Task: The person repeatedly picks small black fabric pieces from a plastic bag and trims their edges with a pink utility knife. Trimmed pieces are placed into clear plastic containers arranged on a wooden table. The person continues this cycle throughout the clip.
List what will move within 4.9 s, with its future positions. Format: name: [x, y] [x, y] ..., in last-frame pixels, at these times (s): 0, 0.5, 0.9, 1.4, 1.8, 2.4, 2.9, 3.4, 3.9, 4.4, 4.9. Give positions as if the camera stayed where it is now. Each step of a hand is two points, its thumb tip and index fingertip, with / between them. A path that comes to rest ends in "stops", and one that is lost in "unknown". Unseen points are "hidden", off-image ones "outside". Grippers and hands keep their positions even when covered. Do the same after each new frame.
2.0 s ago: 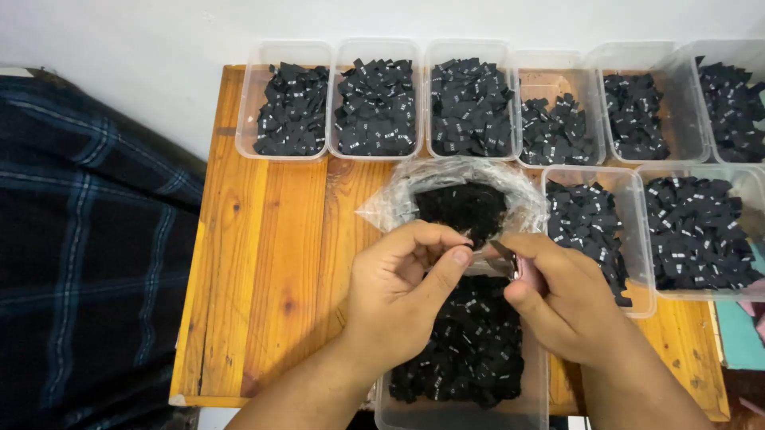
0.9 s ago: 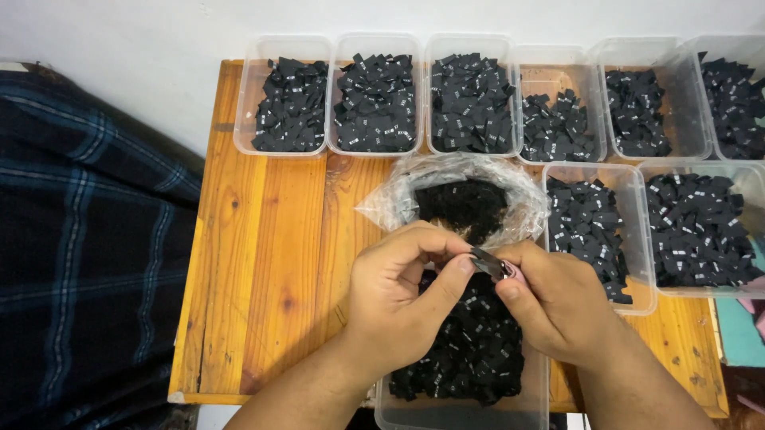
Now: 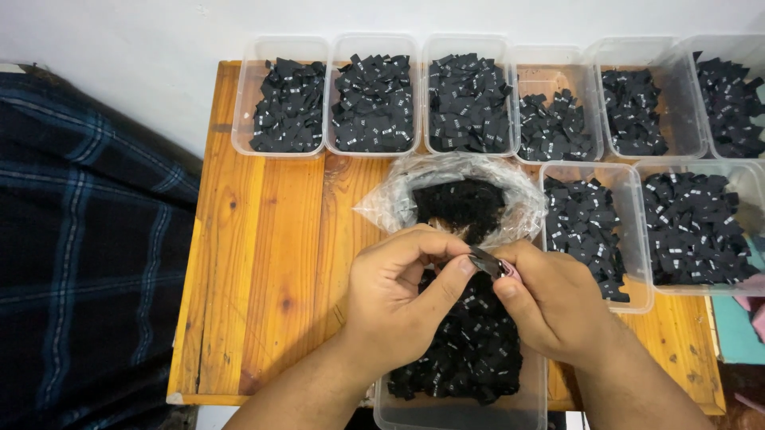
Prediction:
pink thread snips: [501, 268] [502, 268] [503, 269] [503, 270] [502, 270] [505, 268] [503, 268] [504, 268] [511, 257] [512, 247] [529, 246]
small black fabric label: [473, 257] [472, 256] [472, 258] [472, 258] [470, 258] [473, 258] [472, 260] [472, 259] [466, 243] [437, 222] [456, 240]
left hand: [469, 260]/[473, 260] [470, 261]/[472, 258] [469, 260]/[469, 260] [466, 260]/[470, 263] [466, 259]/[467, 265] [468, 260]/[468, 266] [468, 262]/[470, 264] [471, 263]/[470, 269] [460, 253]/[465, 236] [439, 232]/[436, 225] [456, 251]/[449, 244]
right hand: [502, 280]/[487, 272] [502, 279]/[497, 278] [505, 283]/[489, 272] [503, 281]/[495, 276] [502, 281]/[496, 280] [504, 277]/[503, 285] [503, 279]/[500, 282] [503, 277]/[511, 288] [508, 269]/[497, 257] [487, 271]/[507, 225] [506, 252]/[506, 233]

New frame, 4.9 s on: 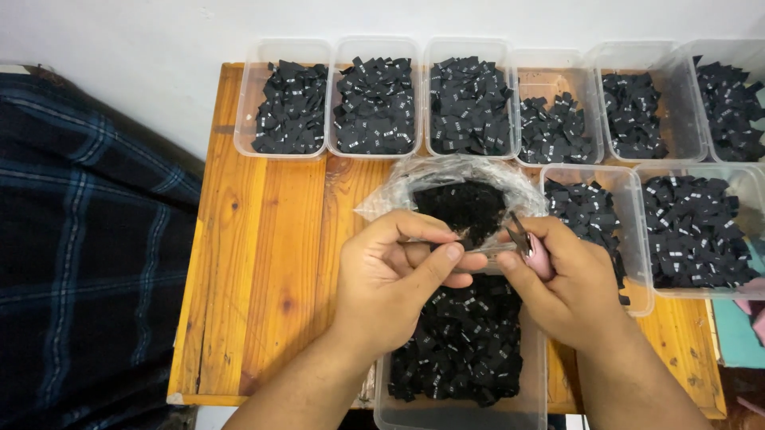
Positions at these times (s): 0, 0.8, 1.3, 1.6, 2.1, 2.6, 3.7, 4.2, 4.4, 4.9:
pink thread snips: [530, 247] [542, 265] [521, 263] [512, 268] [511, 270] [511, 269] [535, 240] [544, 257] [541, 265] [741, 146]
small black fabric label: [457, 241] [486, 262] [469, 251] [473, 255] [472, 257] [471, 257] [455, 228] [483, 253] [493, 263] [710, 139]
left hand: [457, 252]/[450, 245] [486, 270]/[494, 253] [466, 259]/[477, 245] [462, 259]/[471, 253] [464, 260]/[471, 257] [466, 258]/[470, 258] [451, 241]/[458, 223] [476, 265]/[474, 220] [485, 276]/[485, 228] [488, 280]/[490, 280]
right hand: [506, 254]/[507, 234] [497, 270]/[499, 270] [532, 273]/[494, 261] [516, 280]/[499, 268] [511, 279]/[498, 275] [510, 277]/[500, 279] [539, 249]/[524, 238] [504, 265]/[502, 249] [498, 266]/[507, 269] [719, 148]/[736, 171]

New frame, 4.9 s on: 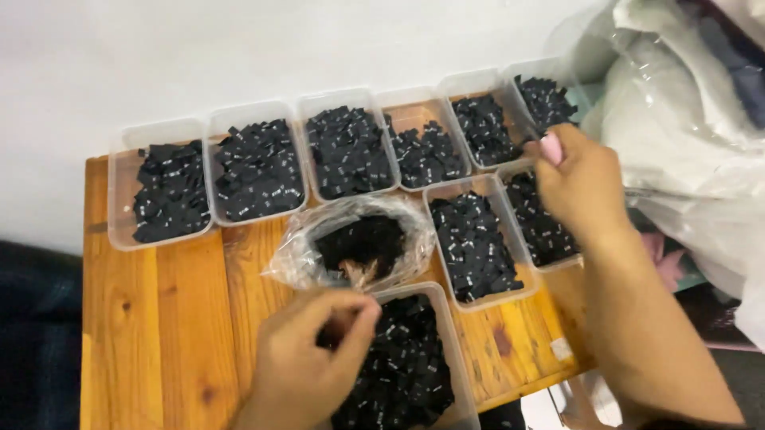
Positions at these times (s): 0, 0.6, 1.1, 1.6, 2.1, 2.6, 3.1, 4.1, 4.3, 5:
pink thread snips: [547, 145] [552, 152] [461, 272] [411, 289] [419, 299] [422, 288] [424, 284] [432, 268] [429, 282] [421, 294]
small black fabric label: hidden hidden hidden hidden [374, 302] [372, 295] [377, 297] [351, 291] [370, 293] [386, 301]
left hand: [374, 310]/[376, 309] [389, 365]/[373, 365] [382, 349]/[394, 330] [370, 338]/[380, 298] [393, 366]/[384, 307] [369, 306]/[365, 292] [380, 308]/[379, 295] [352, 298]/[349, 291] [360, 302]/[354, 298] [379, 304]/[384, 297]
right hand: [535, 149]/[551, 163] [551, 159]/[553, 140] [440, 282]/[429, 259] [399, 309]/[378, 298] [396, 316]/[404, 321] [393, 308]/[388, 304] [391, 299]/[391, 295] [399, 276]/[395, 270] [393, 294]/[388, 281] [393, 305]/[393, 300]

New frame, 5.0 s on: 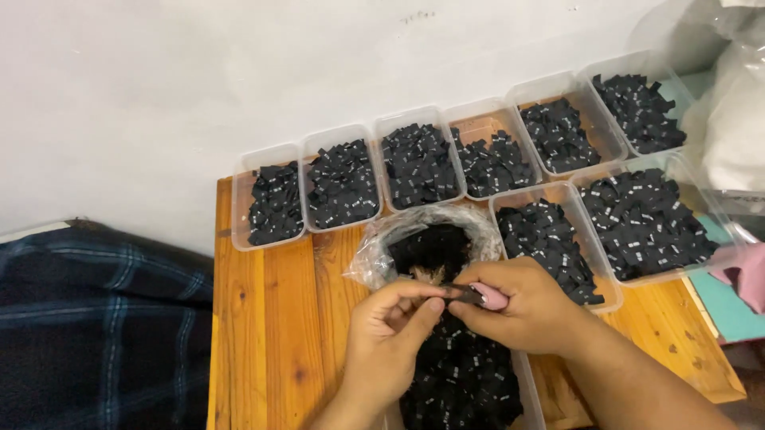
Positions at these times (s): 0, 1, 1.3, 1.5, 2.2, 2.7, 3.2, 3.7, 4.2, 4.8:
pink thread snips: [482, 295] [497, 277] [496, 275] [486, 284] [488, 279] [506, 261] [655, 196] [635, 196] [607, 204] [493, 306]
small black fabric label: [447, 300] [444, 291] [444, 290] [442, 295] [439, 286] [457, 284] [624, 192] hidden hidden hidden
left hand: [440, 301]/[444, 295] [431, 299]/[430, 297] [435, 302]/[434, 288] [444, 305]/[444, 289] [432, 297]/[438, 282] [432, 298]/[431, 274] [441, 350]/[459, 335] [429, 343]/[454, 326] [460, 333]/[470, 325] [454, 327]/[453, 320]
right hand: [454, 304]/[454, 300] [460, 286]/[461, 291] [461, 285]/[463, 289] [453, 294]/[454, 294] [459, 290]/[453, 283] [470, 273]/[468, 273] [623, 199]/[625, 215] [619, 207]/[652, 227] [576, 203]/[570, 184] [458, 320]/[449, 299]

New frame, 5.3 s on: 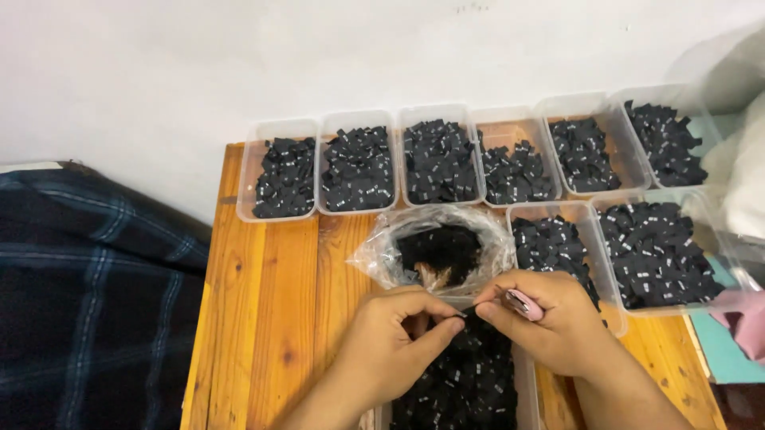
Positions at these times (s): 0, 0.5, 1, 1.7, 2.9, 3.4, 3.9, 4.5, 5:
pink thread snips: [520, 303] [524, 302] [519, 305] [527, 301] [485, 310] stops
small black fabric label: [467, 312] [466, 310] [464, 312] [467, 307] [444, 302] [445, 308] [444, 309] [443, 305] [442, 302]
left hand: [460, 323]/[457, 324] [465, 327]/[467, 299] [463, 320]/[466, 318] [464, 321]/[466, 305] [437, 299]/[437, 299] [436, 301]/[437, 304] stops
right hand: [479, 307]/[484, 308] [480, 306]/[477, 304] [472, 312]/[472, 312] [481, 307]/[482, 311] [477, 322]/[465, 305] [479, 327]/[472, 310] [475, 330]/[467, 310] [476, 331]/[473, 316] [478, 327]/[479, 313]

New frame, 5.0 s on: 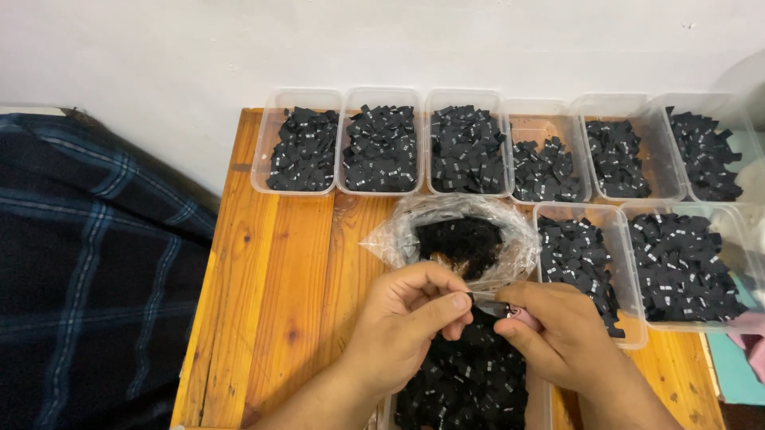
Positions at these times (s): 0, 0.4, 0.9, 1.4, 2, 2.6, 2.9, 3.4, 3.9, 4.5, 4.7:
left hand: [467, 296]/[467, 301] [466, 296]/[469, 291] [467, 298]/[470, 293] [471, 302]/[473, 296] [474, 303]/[476, 300] [475, 305]/[477, 300] [476, 306]/[477, 303] [477, 305]/[477, 300] [478, 307]/[480, 307] [476, 307]/[475, 307] [473, 303]/[477, 300]
right hand: [502, 326]/[500, 311] [504, 316]/[496, 304] [500, 319]/[491, 303] [498, 319]/[491, 303] [501, 319]/[504, 315] [505, 320]/[500, 312] [505, 322]/[502, 314] [504, 320]/[502, 316] [503, 319]/[520, 330] [504, 317]/[511, 327] [507, 314]/[511, 325]

